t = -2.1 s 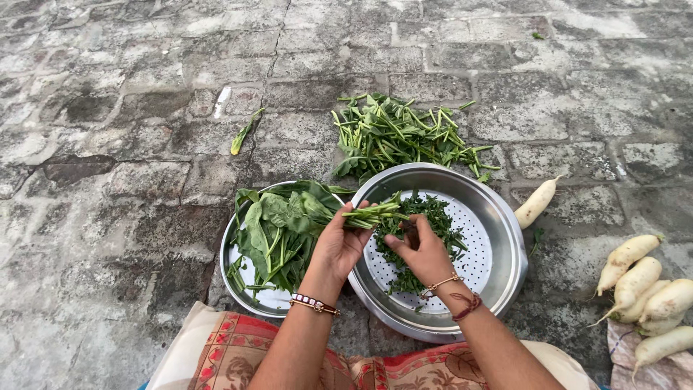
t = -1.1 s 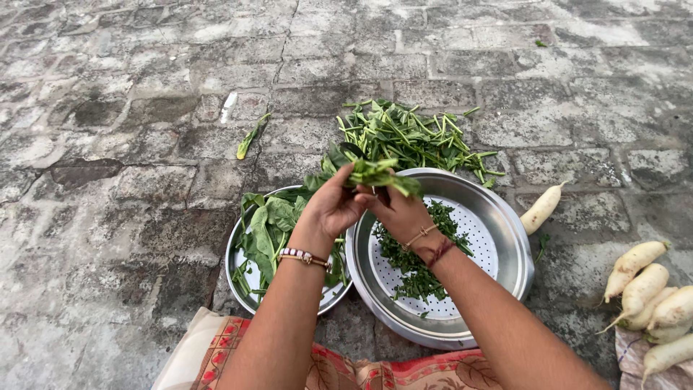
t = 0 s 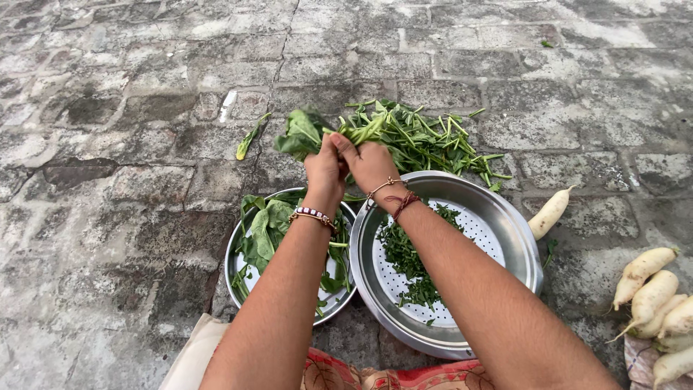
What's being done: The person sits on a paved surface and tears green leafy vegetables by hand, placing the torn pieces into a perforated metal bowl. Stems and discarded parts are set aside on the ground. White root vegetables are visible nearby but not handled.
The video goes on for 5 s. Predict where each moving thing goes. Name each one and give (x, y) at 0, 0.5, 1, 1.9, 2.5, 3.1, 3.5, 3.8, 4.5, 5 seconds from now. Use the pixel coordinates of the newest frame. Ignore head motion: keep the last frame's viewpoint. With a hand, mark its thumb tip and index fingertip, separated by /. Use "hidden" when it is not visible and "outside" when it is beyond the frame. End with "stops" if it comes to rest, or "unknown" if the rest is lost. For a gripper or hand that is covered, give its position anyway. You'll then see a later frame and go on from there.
bunch of green leafy vegetables: (319, 136) (296, 146) (277, 138) (397, 196) (446, 255) (417, 251) (398, 265) (389, 253) (403, 280) (379, 245)
small dark-bladed knife: (335, 153) (333, 162) (341, 149) (404, 200) (463, 247) (442, 274) (423, 292) (454, 254) (436, 247) (407, 226)
left hand: (329, 132)/(334, 145) (323, 145)/(328, 155) (306, 148)/(303, 156) (395, 241)/(393, 227) (429, 287)/(426, 309) (443, 278)/(407, 196) (414, 243)/(431, 259) (406, 248)/(394, 266) (421, 273)/(417, 258) (390, 233)/(381, 232)
right hand: (335, 137)/(351, 163) (333, 139)/(352, 174) (344, 139)/(359, 170) (383, 214)/(396, 209) (447, 261)/(432, 259) (435, 244)/(425, 248) (416, 256)/(416, 262) (423, 248)/(425, 242) (414, 248)/(417, 252) (400, 228)/(407, 243)

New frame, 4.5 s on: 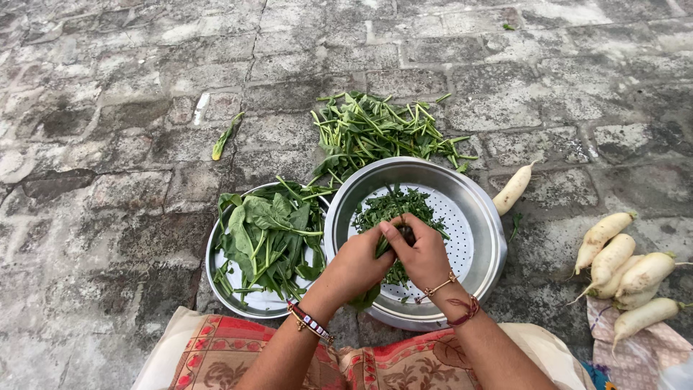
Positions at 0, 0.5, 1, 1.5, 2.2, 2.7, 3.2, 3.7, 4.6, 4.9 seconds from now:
bunch of green leafy vegetables: (376, 260) (352, 229) (328, 201) (320, 168) (309, 173) (325, 205) (384, 232) (373, 239) (377, 234) (376, 234)
small dark-bladed knife: (404, 225) (379, 210) (334, 156) (310, 124) hidden hidden (412, 199) (391, 214) (376, 215) (371, 215)
left hand: (392, 251)/(389, 238) (361, 217)/(354, 216) (340, 175)/(334, 179) (317, 148)/(313, 139) (303, 168)/(299, 159) (335, 182)/(316, 150) (393, 227)/(390, 224) (381, 237)/(385, 233) (381, 232)/(379, 234) (376, 226)/(376, 227)
right hand: (382, 227)/(388, 233) (371, 211)/(381, 227) (341, 164)/(351, 192) (318, 124)/(332, 154) (316, 130)/(330, 164) (321, 170)/(332, 172) (395, 208)/(399, 216) (387, 230)/(402, 232) (381, 221)/(396, 238) (383, 221)/(398, 245)

